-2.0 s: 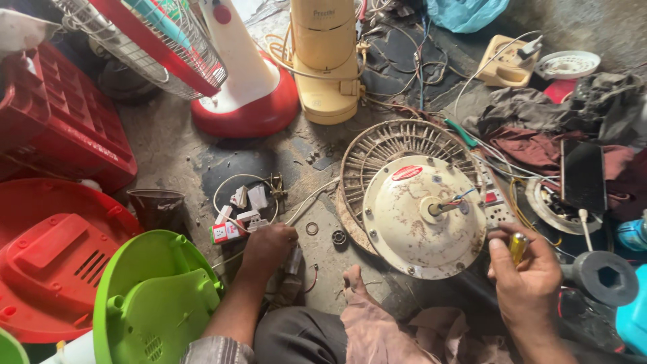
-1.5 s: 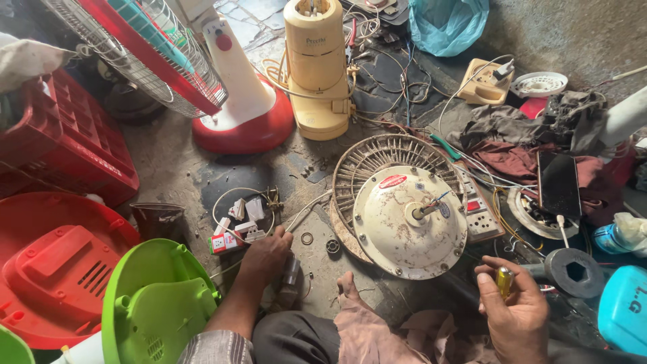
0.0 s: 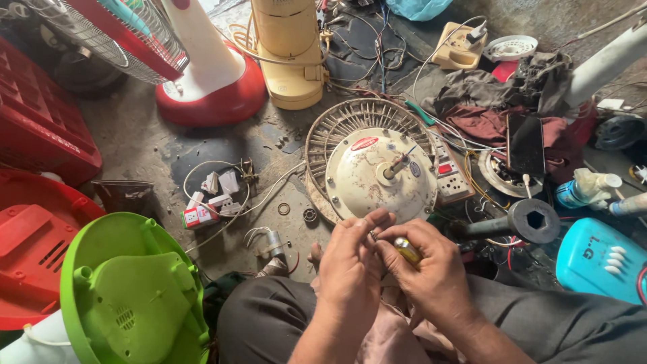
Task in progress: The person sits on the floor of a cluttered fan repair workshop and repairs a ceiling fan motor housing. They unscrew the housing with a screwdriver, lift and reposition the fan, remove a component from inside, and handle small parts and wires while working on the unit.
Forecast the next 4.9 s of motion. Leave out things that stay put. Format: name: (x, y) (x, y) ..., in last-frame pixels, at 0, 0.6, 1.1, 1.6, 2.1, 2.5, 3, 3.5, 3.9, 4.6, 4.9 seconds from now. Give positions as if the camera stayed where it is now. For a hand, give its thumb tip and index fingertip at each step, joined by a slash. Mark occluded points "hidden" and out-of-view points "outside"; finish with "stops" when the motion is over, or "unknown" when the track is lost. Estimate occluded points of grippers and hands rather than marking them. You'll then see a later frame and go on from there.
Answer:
small yellow-handled screwdriver: (406, 250) (435, 247) (427, 250) (477, 219) (463, 195) (458, 187) (449, 189) (452, 197) (454, 198) (458, 197) (458, 193)
small metal screw: (373, 236) (393, 246) (395, 247) hidden hidden hidden hidden hidden hidden hidden hidden
left hand: (358, 220)/(367, 219) (385, 250)/(384, 240) (391, 258)/(395, 250) (330, 185)/(316, 165) (396, 190)/(384, 155) (400, 180)/(391, 165) (403, 181)/(388, 161) (398, 179)/(390, 167) (318, 144)/(329, 144) (327, 146)/(341, 144) (336, 154)/(340, 144)
right hand: (382, 247)/(384, 237) (406, 257)/(400, 253) (403, 254)/(399, 243) (450, 216)/(451, 205) (442, 189)/(442, 184) (438, 184)/(437, 181) (431, 185)/(436, 183) (433, 191)/(436, 183) stops

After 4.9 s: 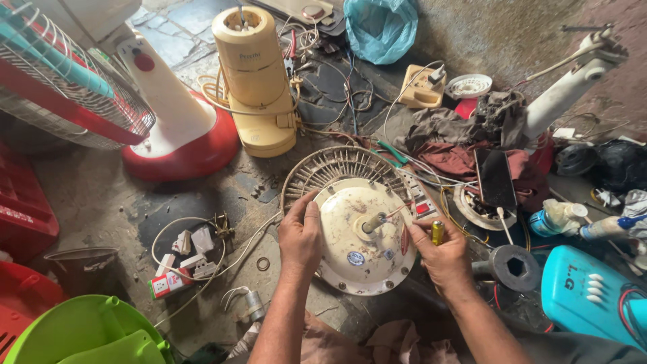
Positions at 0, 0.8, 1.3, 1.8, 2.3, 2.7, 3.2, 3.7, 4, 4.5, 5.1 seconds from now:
cream ceiling fan motor housing: (362, 236) (360, 231) (327, 227) (338, 228) (340, 225) (344, 227) (344, 228) (346, 228) (339, 228) (351, 228) (355, 216)
small yellow-handled screwdriver: (437, 233) (432, 203) hidden hidden hidden hidden hidden hidden hidden hidden hidden
dark metal pipe with flanged ends: (500, 268) (500, 268) (500, 268) (523, 269) (510, 250) (406, 254) (412, 258) (406, 255) (404, 257) (426, 260) (532, 260)
left hand: (312, 204)/(316, 192) (353, 245)/(302, 187) (283, 211)/(306, 185) (296, 205)/(338, 189) (299, 208)/(340, 187) (304, 204)/(351, 191) (306, 208)/(347, 193) (305, 207)/(353, 195) (303, 203)/(351, 191) (311, 205)/(360, 194) (343, 201)/(310, 174)
right hand: (413, 228)/(415, 228) (410, 197)/(410, 210) (386, 316)/(389, 300) (475, 264)/(475, 262) (468, 271)/(478, 273) (393, 273)/(404, 268) (388, 277)/(396, 280) (387, 281)/(398, 278) (388, 287)/(399, 275) (407, 286)/(419, 273) (500, 271)/(500, 268)

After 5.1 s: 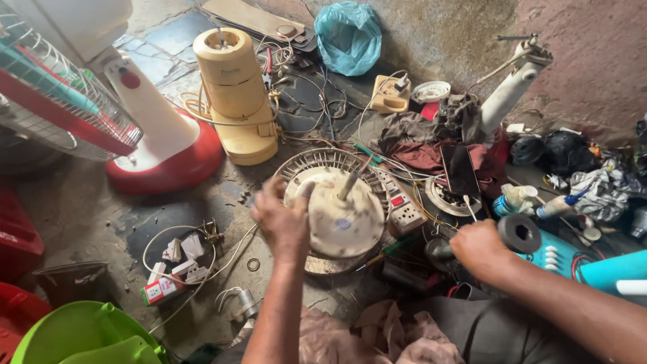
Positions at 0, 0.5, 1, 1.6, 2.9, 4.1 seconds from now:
dark metal pipe with flanged ends: (495, 241) (450, 224) (442, 241) hidden (490, 215) (488, 195)
left hand: (323, 198)/(291, 176) (350, 189)/(344, 169) (359, 190)/(339, 190) (357, 190)/(345, 192) (334, 208)/(340, 182) (299, 192)/(293, 171)
right hand: (471, 255)/(471, 253) (429, 260)/(429, 252) (404, 291)/(389, 272) (409, 279)/(408, 233) (475, 222)/(479, 226) (428, 271)/(408, 247)

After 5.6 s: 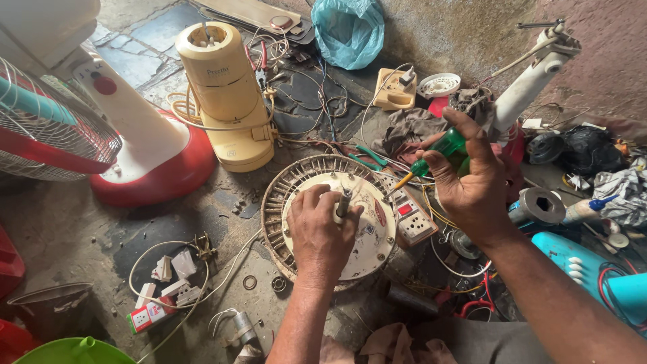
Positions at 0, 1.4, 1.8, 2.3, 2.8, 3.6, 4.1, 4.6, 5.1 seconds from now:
green-handled screwdriver with yellow shaft: (425, 164) (403, 165) (401, 168) (401, 171) (414, 168) (484, 190) (463, 219) (460, 204) (438, 209)
left hand: (358, 211)/(338, 196) (356, 209)/(341, 199) (357, 210)/(341, 201) (356, 209)/(341, 200) (353, 205)/(338, 190) (335, 199)/(319, 189) (299, 244)/(280, 228) (297, 207)/(295, 192) (298, 207)/(296, 192)
right hand: (425, 157)/(444, 115) (406, 154)/(397, 119) (402, 158)/(399, 115) (399, 163)/(396, 118) (404, 153)/(428, 122) (497, 171)/(532, 144) (457, 204)/(488, 164) (459, 187)/(490, 148) (440, 202)/(443, 156)

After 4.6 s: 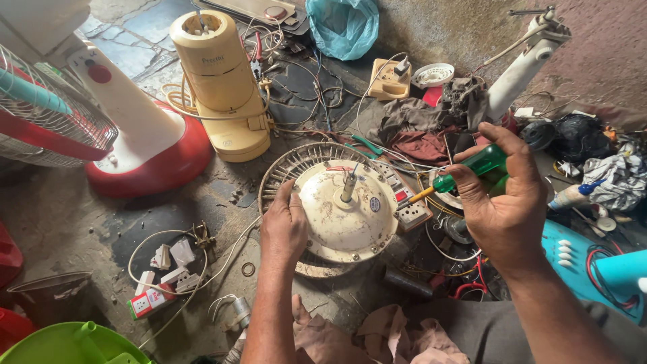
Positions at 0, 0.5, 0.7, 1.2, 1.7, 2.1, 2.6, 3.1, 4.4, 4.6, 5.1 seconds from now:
green-handled screwdriver with yellow shaft: (452, 180) (431, 187) (429, 186) (427, 192) (435, 175) (495, 190) (433, 220) (422, 218) (437, 218) (441, 225) (441, 224)
left hand: (294, 194)/(291, 181) (295, 194)/(292, 180) (295, 195)/(292, 178) (297, 199)/(296, 176) (299, 210)/(288, 195) (355, 193)/(353, 175) (366, 195)/(321, 161) (364, 195)/(299, 169) (375, 203)/(306, 164) (363, 205)/(312, 160) (374, 203)/(318, 152)
right hand: (452, 169)/(481, 131) (434, 185)/(436, 140) (432, 183)/(427, 133) (420, 186)/(423, 150) (427, 159)/(460, 144) (503, 179)/(537, 156) (441, 220)/(464, 170) (422, 223)/(444, 169) (438, 223)/(447, 180) (461, 238)/(444, 210) (442, 235)/(427, 214)

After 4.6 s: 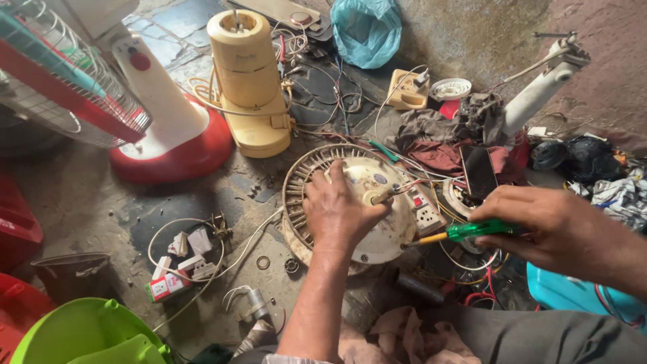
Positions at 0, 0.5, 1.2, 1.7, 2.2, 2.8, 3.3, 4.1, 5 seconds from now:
cream ceiling fan motor housing: (364, 209) (362, 203) (365, 205) (349, 208) (353, 211) (353, 211) (365, 209) (368, 212) (351, 206)
green-handled screwdriver with yellow shaft: (460, 232) (457, 232) (455, 251) (494, 234) (470, 233) (458, 236) (461, 238) (508, 218) (449, 250)
left hand: (381, 209)/(334, 161) (392, 207)/(342, 154) (395, 210)/(347, 151) (368, 196)/(308, 154) (375, 203)/(322, 157) (379, 209)/(331, 153) (391, 216)/(348, 157) (376, 209)/(310, 179) (371, 204)/(329, 164)
right hand: (479, 245)/(464, 217) (457, 243)/(443, 222) (456, 261)/(444, 246) (492, 253)/(491, 220) (477, 251)/(472, 222) (469, 250)/(456, 228) (472, 252)/(456, 231) (505, 232)/(503, 210) (450, 264)/(459, 245)

